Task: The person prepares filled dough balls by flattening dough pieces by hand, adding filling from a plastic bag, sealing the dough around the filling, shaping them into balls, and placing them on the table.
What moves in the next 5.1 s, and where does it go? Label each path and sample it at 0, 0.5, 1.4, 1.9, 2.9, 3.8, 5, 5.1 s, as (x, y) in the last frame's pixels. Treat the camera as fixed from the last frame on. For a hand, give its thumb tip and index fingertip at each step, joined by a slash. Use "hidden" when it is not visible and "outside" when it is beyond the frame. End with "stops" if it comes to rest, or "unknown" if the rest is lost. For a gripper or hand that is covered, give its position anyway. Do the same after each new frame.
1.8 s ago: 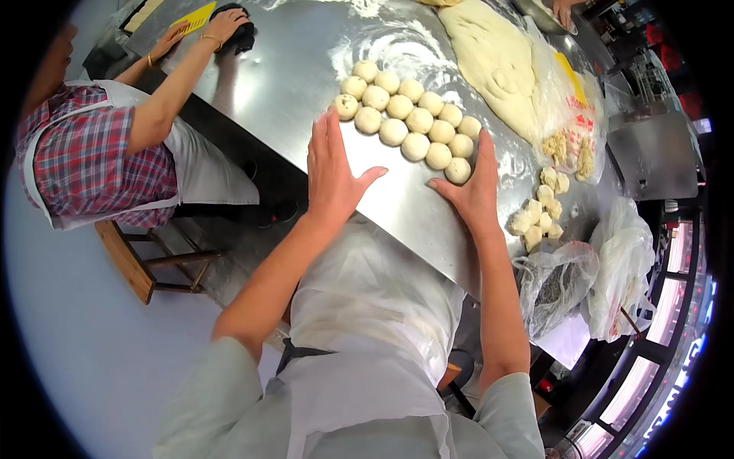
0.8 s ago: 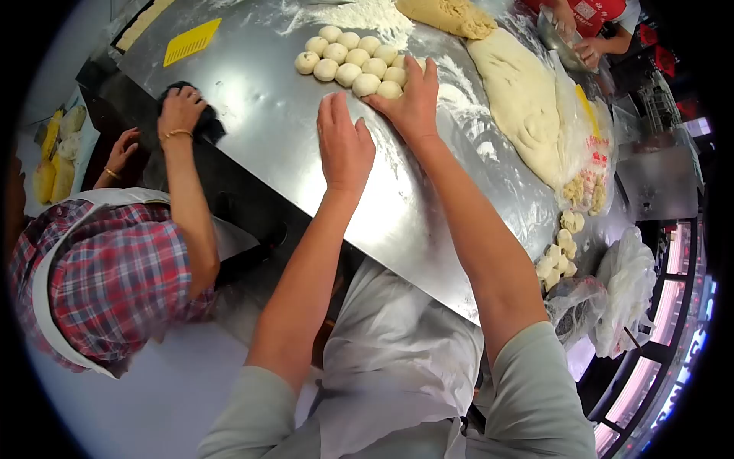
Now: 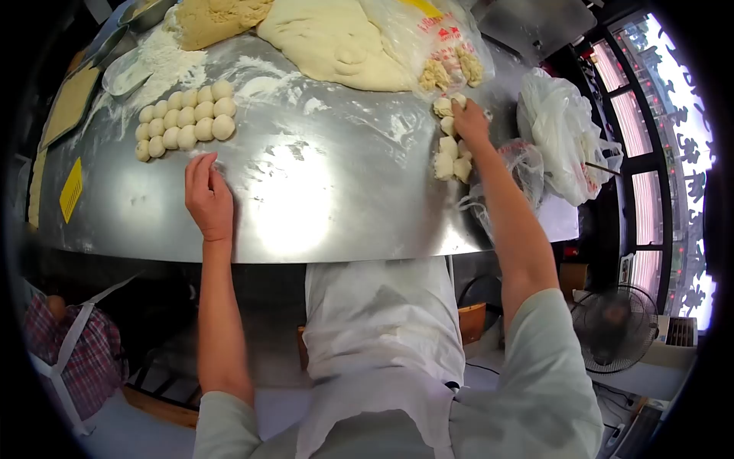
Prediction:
small bunch of dough pieces: (450, 108) (395, 118) stops
larger bunch of dough pieces: (452, 157) (450, 147) (398, 161) stops
dough piece: hidden hidden (442, 186) (360, 243) hidden (422, 264) (489, 249) (493, 247)
left hand: (209, 169)/(213, 155) (267, 199)/(275, 186) (361, 228)/(367, 214) (378, 240)/(358, 218) (333, 275)/(336, 261) (413, 250)/(423, 244) (497, 243)/(494, 229) (502, 240)/(497, 227)
right hand: (451, 103)/(461, 102) (472, 130)/(478, 127) (445, 191)/(450, 177) (376, 262)/(365, 231) (298, 180)/(307, 141) (465, 255)/(468, 237) (503, 212)/(504, 187) (501, 209)/(501, 186)

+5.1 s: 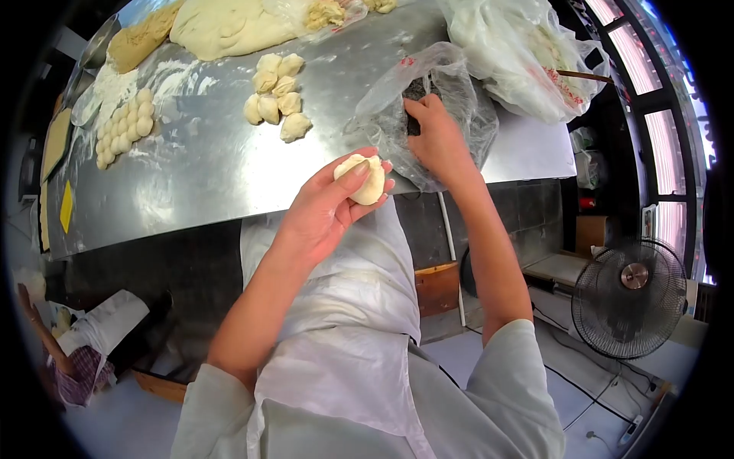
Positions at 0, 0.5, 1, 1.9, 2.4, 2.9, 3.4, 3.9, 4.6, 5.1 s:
dough piece: (360, 178) (381, 149) (390, 136) (416, 122) (416, 121) (414, 116) (414, 115) (424, 117) (432, 122) (450, 128)
metal filling spoon: (425, 88) (426, 91) hidden hidden (441, 85) (441, 85) (441, 85) (441, 85) (441, 85) hidden
left hand: (361, 165)/(374, 153) (382, 128)/(395, 121) (394, 116)/(402, 110) (416, 104)/(427, 103) (402, 100)/(418, 101) (415, 106)/(421, 98) (415, 107)/(418, 98) (435, 110)/(437, 114) (432, 104)/(439, 112) (434, 109)/(447, 118)
right hand: (412, 135)/(403, 105) (409, 139)/(405, 119) (413, 144)/(406, 132) (434, 118)/(428, 99) (447, 119)/(451, 97) (426, 124)/(424, 106) (441, 139)/(447, 105) (410, 132)/(421, 96) (414, 133)/(428, 96) (434, 133)/(451, 87)

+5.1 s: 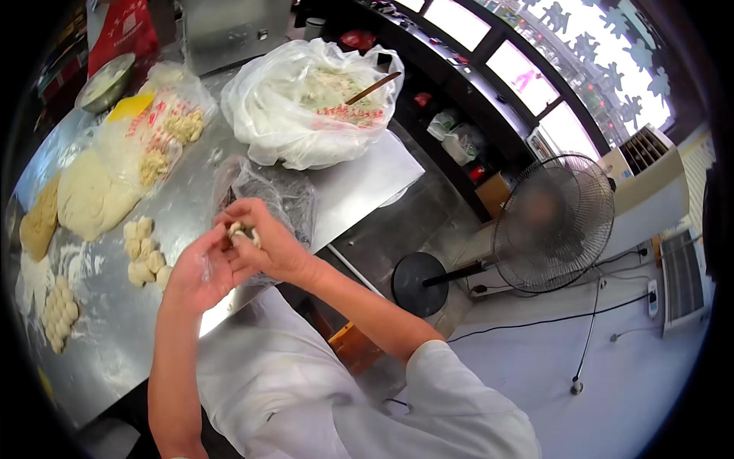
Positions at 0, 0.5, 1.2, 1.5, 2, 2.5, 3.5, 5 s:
dough piece: (244, 235) (202, 264) (140, 315) (143, 320) (157, 317) (148, 332) (154, 336) (142, 337)
left hand: (225, 229)/(240, 229) (186, 257)/(195, 255) (121, 328)/(133, 308) (125, 330)/(140, 313) (139, 328)/(155, 313) (126, 341)/(145, 325) (134, 348)/(156, 332) (125, 359)/(115, 349)
right hand: (234, 247)/(228, 204) (199, 281)/(191, 241) (118, 308)/(117, 306) (121, 334)/(119, 310) (133, 313)/(131, 312) (122, 332)/(118, 312) (126, 334)/(131, 331) (168, 334)/(159, 311)

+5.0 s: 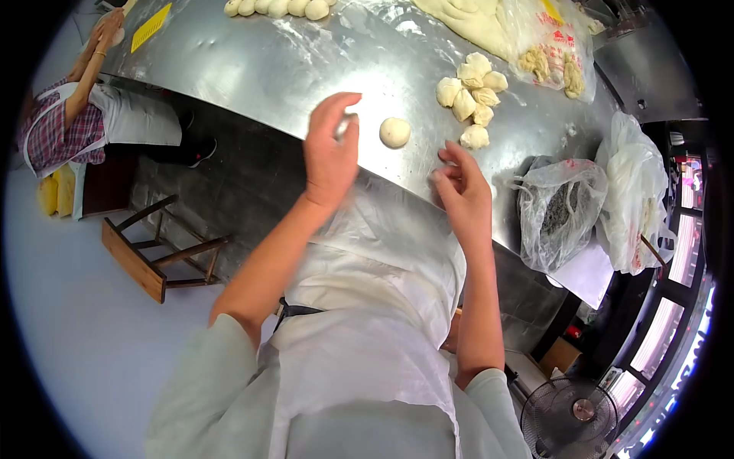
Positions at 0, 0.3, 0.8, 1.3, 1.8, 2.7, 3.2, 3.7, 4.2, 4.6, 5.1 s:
dough piece: (395, 132) (395, 132) (369, 57) (368, 48) (375, 94) (330, 74) (308, 66) stops
dough piece: hidden hidden hidden hidden hidden hidden (401, 94) (401, 92) (385, 97) (374, 100) (379, 149)
left hand: (355, 120)/(361, 100) (323, 94)/(338, 89) (325, 101)/(334, 94) (321, 100)/(328, 91) (364, 96)/(363, 70) (319, 74)/(321, 50) (393, 104)/(408, 102) (392, 123)/(372, 88) (330, 136)/(338, 124) (343, 134)/(355, 123) (366, 123)/(395, 126)
right hand: (435, 175)/(447, 148) (391, 162)/(393, 106) (351, 67)/(363, 44) (353, 44)/(367, 40) (389, 71)/(354, 97) (453, 101)/(454, 76) (407, 108)/(416, 73) (413, 109)/(416, 76) (371, 66)/(389, 40) (378, 65)/(389, 47) (382, 142)/(390, 121)

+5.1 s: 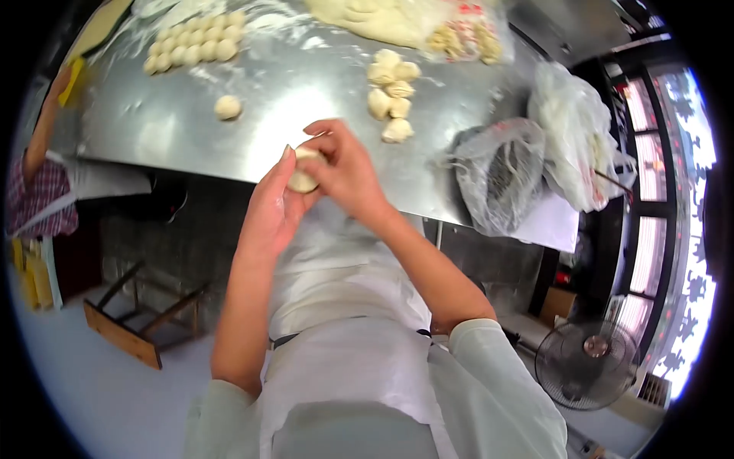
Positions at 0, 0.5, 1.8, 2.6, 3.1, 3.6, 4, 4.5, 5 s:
dough piece: (303, 170) (424, 208) (468, 209) (493, 170) (499, 177) (503, 178) (503, 167) (501, 193) (491, 187)
left hand: (285, 149)/(313, 144) (427, 199)/(435, 188) (478, 201)/(477, 196) (495, 150)/(504, 157) (495, 155)/(505, 160) (496, 154)/(506, 161) (502, 163)/(511, 165) (501, 182)/(506, 176) (489, 176)/(491, 172)
right hand: (305, 162)/(308, 140) (518, 191)/(519, 178) (488, 192)/(487, 172) (505, 167)/(506, 154) (512, 178)/(514, 156) (510, 180)/(519, 164) (505, 180)/(509, 169) (505, 169)/(508, 155) (491, 159)/(494, 151)

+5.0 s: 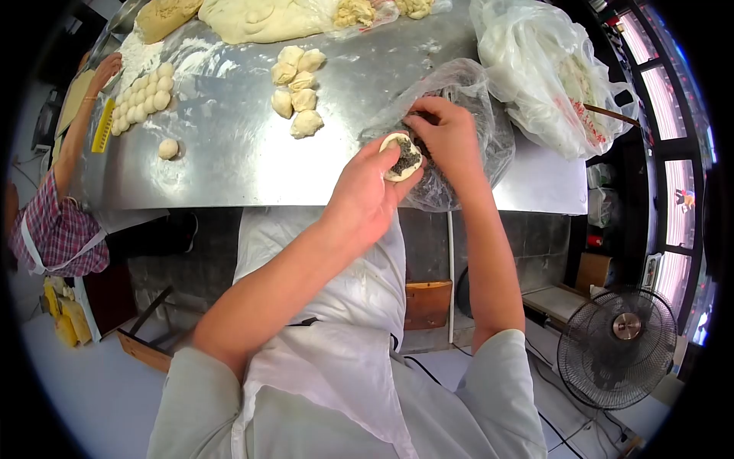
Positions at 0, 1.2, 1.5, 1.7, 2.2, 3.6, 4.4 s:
dough piece: (400, 156) (431, 135) (433, 131) (432, 128) (433, 126) (451, 125) (456, 127)
left hand: (393, 143)/(406, 137) (420, 112)/(439, 116) (427, 112)/(440, 111) (426, 112)/(437, 108) (429, 106)/(443, 106) (453, 122)/(457, 121) (462, 127)/(462, 137)
right hand: (407, 121)/(411, 111) (447, 125)/(437, 113) (450, 129)/(441, 114) (464, 125)/(458, 110) (438, 134)/(444, 111) (429, 128)/(444, 102) (434, 131)/(449, 100)

